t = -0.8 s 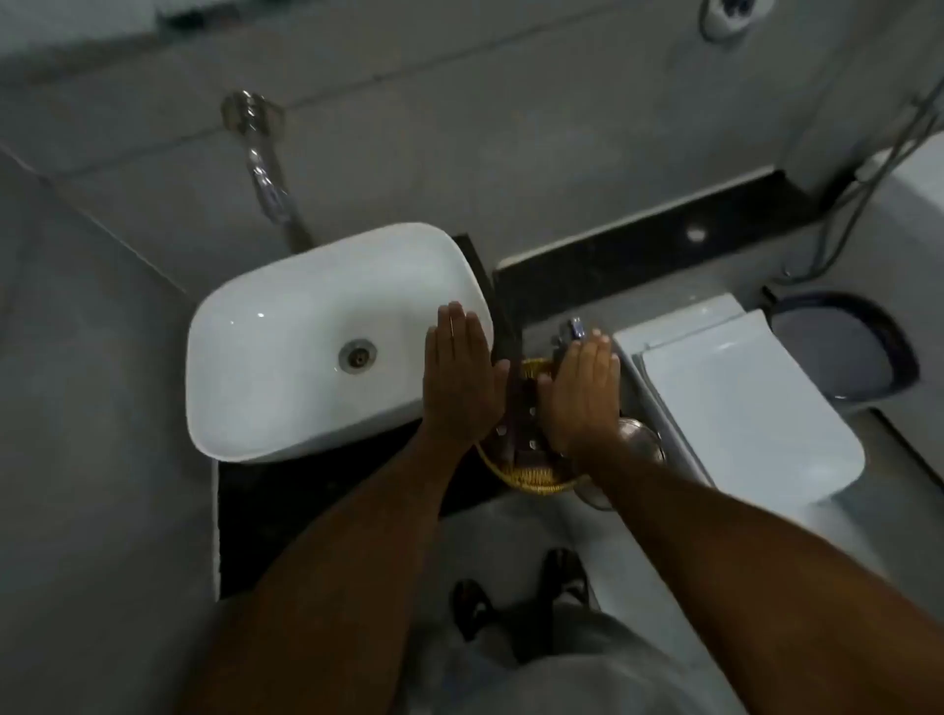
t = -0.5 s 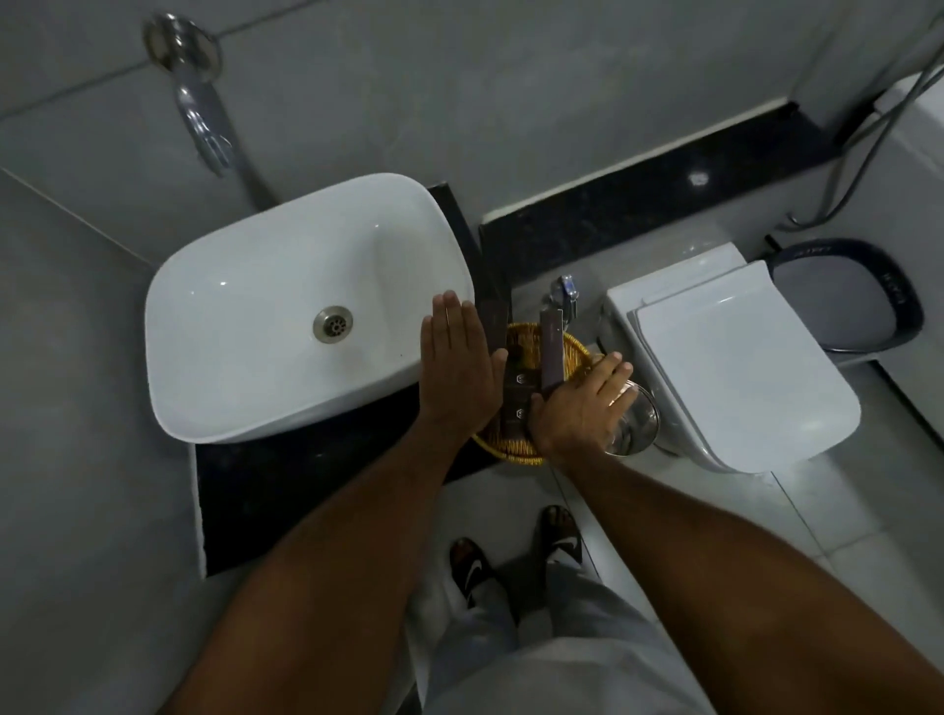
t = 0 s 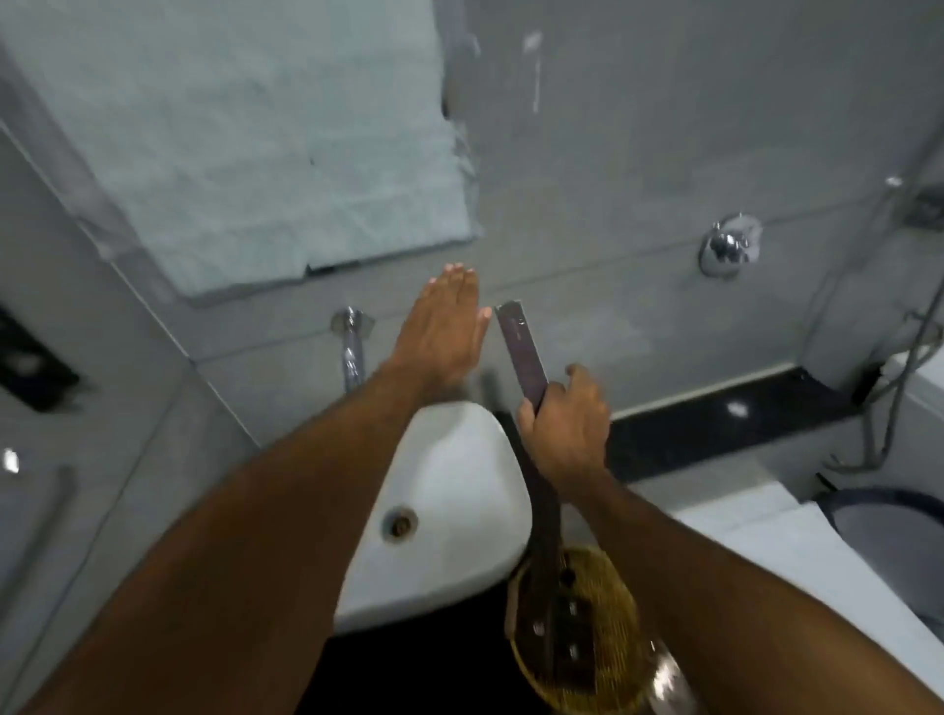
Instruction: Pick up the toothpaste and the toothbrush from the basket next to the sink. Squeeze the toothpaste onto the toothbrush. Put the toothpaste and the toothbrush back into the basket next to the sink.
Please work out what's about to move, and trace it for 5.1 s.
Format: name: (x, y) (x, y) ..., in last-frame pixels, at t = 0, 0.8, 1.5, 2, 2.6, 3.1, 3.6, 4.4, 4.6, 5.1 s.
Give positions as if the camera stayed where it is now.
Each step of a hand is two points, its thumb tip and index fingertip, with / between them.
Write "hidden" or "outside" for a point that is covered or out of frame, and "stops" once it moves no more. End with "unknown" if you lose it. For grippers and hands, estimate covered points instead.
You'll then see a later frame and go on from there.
long dark brown cardboard box: (525, 361) (394, 151) (303, 138) (304, 121) (330, 126) (339, 124) (365, 72) (524, 236) (674, 349) (741, 632)
white toothbrush: hidden hidden (279, 253) (279, 251) (285, 251) (290, 250) (173, 205) (431, 250) (622, 365) (716, 609)
small red and blue toothpaste tube: hidden hidden hidden hidden hidden (331, 259) (223, 237) (455, 280) (614, 389) (702, 639)
left hand: (482, 313)/(467, 278) (300, 90)/(328, 85) (307, 242)/(340, 241) (280, 217)/(334, 232) (341, 243)/(355, 250) (336, 271)/(332, 310) (243, 245)/(275, 264) (464, 287)/(475, 317) (624, 400)/(627, 429) (717, 650)/(732, 673)
right hand: (526, 401)/(553, 402) (428, 200)/(436, 184) (319, 102)/(270, 93) (332, 73)/(267, 66) (358, 87)/(298, 77) (373, 89)/(307, 73) (388, 135)/(397, 105) (527, 279)/(537, 257) (672, 395)/(679, 380) (738, 651)/(742, 643)

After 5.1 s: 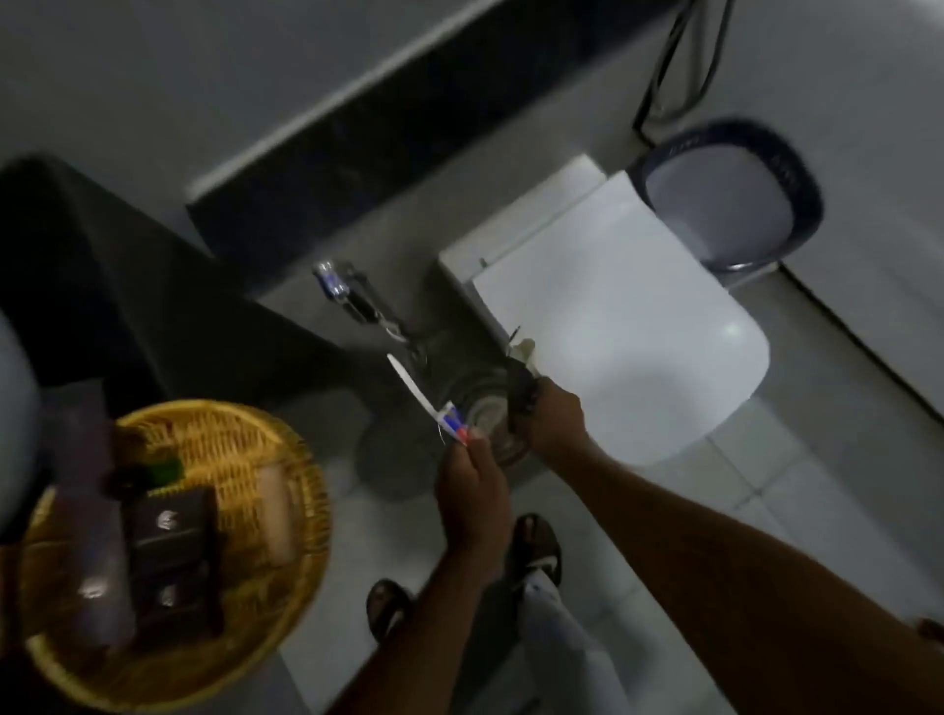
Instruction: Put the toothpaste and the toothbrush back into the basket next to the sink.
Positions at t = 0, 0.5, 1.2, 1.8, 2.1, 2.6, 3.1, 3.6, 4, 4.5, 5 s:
long dark brown cardboard box: (519, 383) (492, 417) (464, 447) (464, 447) (464, 447) (464, 447) hidden hidden hidden hidden hidden
white toothbrush: (437, 414) (437, 436) hidden hidden hidden outside outside stops
small red and blue toothpaste tube: (456, 427) (452, 449) outside outside outside outside outside (139, 566) (161, 539) (161, 539) hidden
left hand: (472, 436)/(495, 452) (466, 457)/(480, 472) outside outside outside outside (15, 643)/(32, 668) (29, 640)/(41, 577) (47, 617)/(54, 542) (47, 613)/(49, 532) outside/(7, 537)
right hand: (512, 411)/(519, 397) (504, 432)/(502, 420) outside unknown

